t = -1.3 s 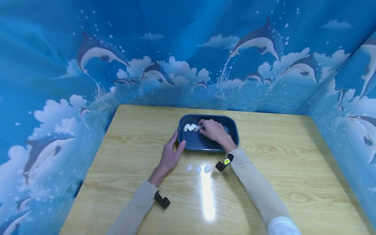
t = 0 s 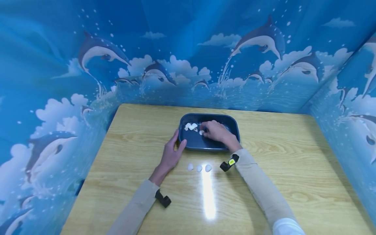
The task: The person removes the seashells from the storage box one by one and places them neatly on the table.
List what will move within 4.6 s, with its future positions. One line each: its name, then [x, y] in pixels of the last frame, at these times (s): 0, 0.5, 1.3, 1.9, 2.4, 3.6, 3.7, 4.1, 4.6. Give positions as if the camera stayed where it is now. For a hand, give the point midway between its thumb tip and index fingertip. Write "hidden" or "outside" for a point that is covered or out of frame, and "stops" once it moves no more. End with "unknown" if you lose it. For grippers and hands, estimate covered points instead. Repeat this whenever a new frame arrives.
white seashell: [201, 133] [202, 132] [204, 133] [204, 133] [205, 134] [203, 136] [203, 136] [204, 137] [209, 136]
right hand: [200, 132] [202, 132] [203, 134] [204, 135] [204, 135] [202, 137] [202, 137] [203, 138] [209, 138]

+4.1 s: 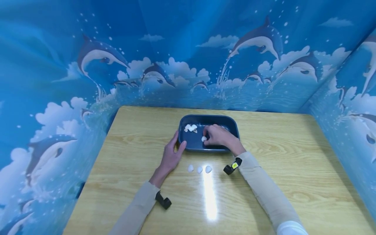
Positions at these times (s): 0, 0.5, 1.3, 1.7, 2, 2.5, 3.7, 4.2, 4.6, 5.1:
white seashell: [204, 138] [208, 137] [215, 159] [216, 168] stops
right hand: [203, 139] [209, 139] [216, 161] [217, 170] [216, 170] [216, 170] [215, 159] [215, 147] [210, 137] [204, 134]

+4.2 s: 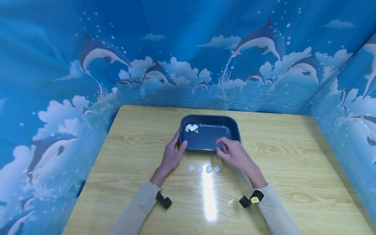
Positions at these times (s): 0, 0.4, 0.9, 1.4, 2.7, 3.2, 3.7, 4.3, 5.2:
white seashell: [192, 129] [192, 129] [192, 129] [192, 129] [191, 136] [194, 138] stops
right hand: [216, 147] [211, 137] [205, 134] [198, 132] [192, 139] [193, 135] [194, 141] stops

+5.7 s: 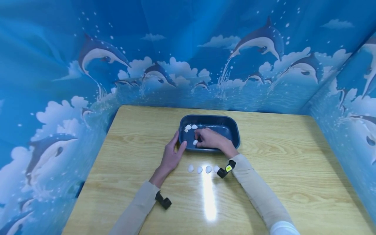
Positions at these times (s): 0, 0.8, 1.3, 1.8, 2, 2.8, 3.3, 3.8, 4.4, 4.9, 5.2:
white seashell: [195, 142] [198, 142] [199, 140] [201, 141] [201, 143] [198, 160] [194, 175] [191, 178] stops
right hand: [195, 143] [197, 142] [199, 141] [202, 142] [203, 144] [199, 162] [195, 177] [191, 180] [191, 181] [195, 160] [200, 145]

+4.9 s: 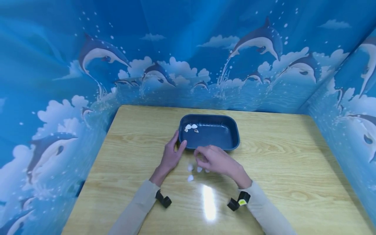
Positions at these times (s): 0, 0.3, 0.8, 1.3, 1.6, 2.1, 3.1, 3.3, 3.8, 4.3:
white seashell: [194, 126] [194, 126] [194, 126] [194, 126] [194, 126] [194, 127] [191, 136] [192, 137] [192, 138] [193, 141]
right hand: [195, 159] [200, 144] [200, 137] [198, 131] [195, 130] [194, 128] [192, 135] [191, 135] [191, 139] [192, 142]

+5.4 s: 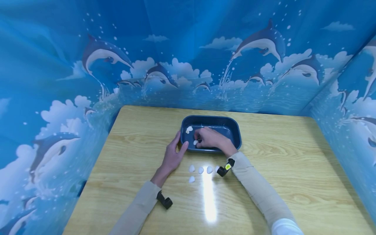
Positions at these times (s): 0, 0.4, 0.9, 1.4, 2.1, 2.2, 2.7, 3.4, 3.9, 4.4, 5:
white seashell: [195, 142] [195, 142] [198, 142] [202, 140] [202, 160] [202, 164] [202, 178] stops
right hand: [195, 143] [194, 143] [197, 143] [203, 142] [203, 163] [203, 166] [202, 180] [203, 177] [220, 144] [218, 140] [205, 137]

